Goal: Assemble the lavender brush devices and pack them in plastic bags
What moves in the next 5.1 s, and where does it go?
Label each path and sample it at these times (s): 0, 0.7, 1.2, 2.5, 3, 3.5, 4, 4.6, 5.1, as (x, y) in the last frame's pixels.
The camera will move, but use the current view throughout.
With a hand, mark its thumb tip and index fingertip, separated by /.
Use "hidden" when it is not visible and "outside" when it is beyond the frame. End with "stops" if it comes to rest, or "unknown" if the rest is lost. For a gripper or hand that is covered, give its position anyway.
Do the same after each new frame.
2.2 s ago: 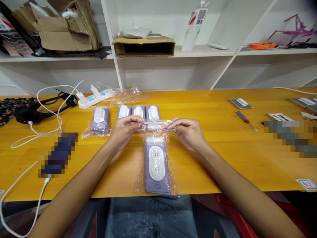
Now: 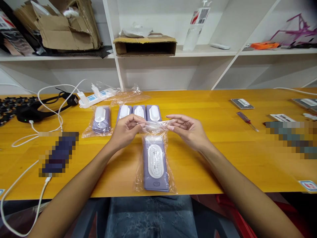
lavender brush device in a clear plastic bag: (156, 163) (153, 171) (156, 171) (157, 146) (153, 137) (152, 137) (152, 127) (182, 101) (178, 105)
left hand: (148, 125)/(144, 125) (147, 118)/(143, 119) (148, 127)/(142, 111) (143, 108)/(147, 105) (140, 135)/(142, 122) (134, 126)/(140, 131) (143, 110)/(144, 112) (137, 115)/(138, 109) (138, 119)/(141, 112)
right hand: (168, 127)/(167, 118) (169, 126)/(168, 124) (171, 123)/(177, 123) (178, 118)/(181, 105) (172, 133)/(175, 120) (171, 133)/(165, 134) (149, 134)/(152, 117) (194, 98)/(195, 98) unknown

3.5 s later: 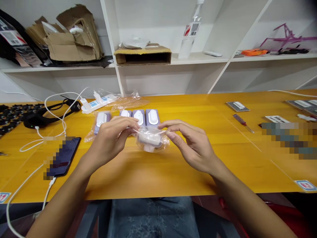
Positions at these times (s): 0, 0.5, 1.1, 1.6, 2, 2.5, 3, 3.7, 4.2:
lavender brush device in a clear plastic bag: (150, 139) (151, 131) (180, 105) (176, 109) (173, 111) (169, 112) (170, 113) (171, 114) (173, 112)
left hand: (134, 130)/(139, 134) (142, 115)/(143, 117) (136, 120)/(137, 113) (138, 123)/(141, 117) (143, 127)/(145, 120) (178, 130)/(171, 127) (177, 116)/(177, 119) (179, 120)/(177, 126) unknown
right hand: (168, 136)/(162, 137) (149, 137)/(151, 121) (191, 103)/(191, 103) unknown

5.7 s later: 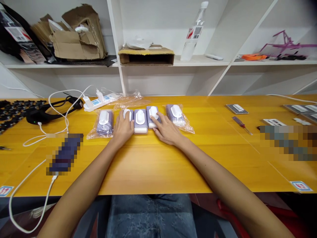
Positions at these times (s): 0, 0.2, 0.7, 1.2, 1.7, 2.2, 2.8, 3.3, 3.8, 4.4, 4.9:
lavender brush device with white oval top: (153, 116) (154, 118) (158, 128) (160, 136) stops
clear plastic bag: hidden hidden hidden (126, 101) (131, 102) (152, 109) (148, 111) (146, 112) (143, 108) (141, 120) (142, 115)
left hand: (132, 121)/(130, 112) (132, 121)/(129, 113) (132, 122)/(129, 113) (130, 117)/(127, 111) (130, 114)/(128, 105) (128, 112)/(133, 104) (118, 106)/(120, 103) (110, 103)/(111, 102) (110, 108)/(114, 105) (127, 116)/(130, 103) (136, 117)/(135, 106)
right hand: (154, 128)/(151, 117) (153, 127)/(152, 121) (154, 129)/(156, 122) (155, 131)/(158, 131) (156, 131)/(157, 131) (165, 118)/(180, 97) (178, 110)/(181, 111) (177, 115)/(176, 116) (173, 116)/(167, 117) (156, 141)/(148, 133) (153, 134)/(147, 116)

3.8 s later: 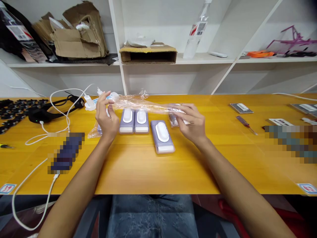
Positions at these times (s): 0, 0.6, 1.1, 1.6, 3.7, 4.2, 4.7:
clear plastic bag: (145, 107) (142, 119) (143, 114) (157, 84) (204, 123) (195, 129) (193, 134)
left hand: (111, 106)/(115, 104) (128, 115)/(131, 102) (137, 116)/(136, 105) (160, 136)/(154, 110) (184, 179)/(177, 179) (189, 180)/(181, 181) (189, 183)/(180, 162)
right hand: (175, 115)/(168, 116) (157, 140)/(149, 133) (154, 133)/(148, 115) (154, 132)/(162, 108) (197, 109)/(215, 89) unknown

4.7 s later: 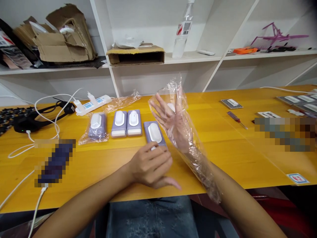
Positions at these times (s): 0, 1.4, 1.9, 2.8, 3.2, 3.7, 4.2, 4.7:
clear plastic bag: (182, 134) (182, 134) (181, 134) (175, 137) (172, 137) (157, 128) (154, 127) (152, 126)
left hand: (181, 185)/(172, 164) (136, 117)/(129, 129) (129, 113)/(128, 123) (135, 117)/(135, 125) (131, 114)/(128, 124) (121, 110)/(121, 121) (119, 109)/(119, 117) (116, 108)/(117, 117)
right hand: (179, 106)/(171, 85) (172, 106)/(152, 99) (171, 105)/(151, 100) (160, 118)/(140, 113) (159, 121)/(140, 114) (162, 117)/(140, 115) (162, 116)/(142, 118) (163, 117)/(142, 117)

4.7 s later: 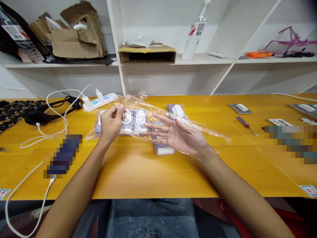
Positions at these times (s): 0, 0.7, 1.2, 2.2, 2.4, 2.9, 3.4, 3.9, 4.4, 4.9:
clear plastic bag: (161, 125) (158, 120) (147, 112) (131, 123) (133, 126) (136, 130) (133, 128) (129, 125) (124, 122) (115, 120)
left hand: (126, 105)/(125, 114) (119, 102)/(119, 111) (106, 99)/(108, 108) (136, 121)/(123, 93) (150, 146)/(149, 111) (140, 152)/(152, 115) (142, 140)/(149, 112) (145, 134)/(147, 111) (145, 131)/(146, 110) (137, 125)/(134, 103)
right hand: (174, 117)/(151, 116) (178, 114)/(153, 120) (192, 103)/(170, 108) (166, 128)/(154, 133) (165, 129)/(152, 136) (161, 133)/(151, 143) (165, 129)/(154, 138) (158, 127)/(156, 124) (157, 132)/(156, 120) (154, 134)/(160, 122)

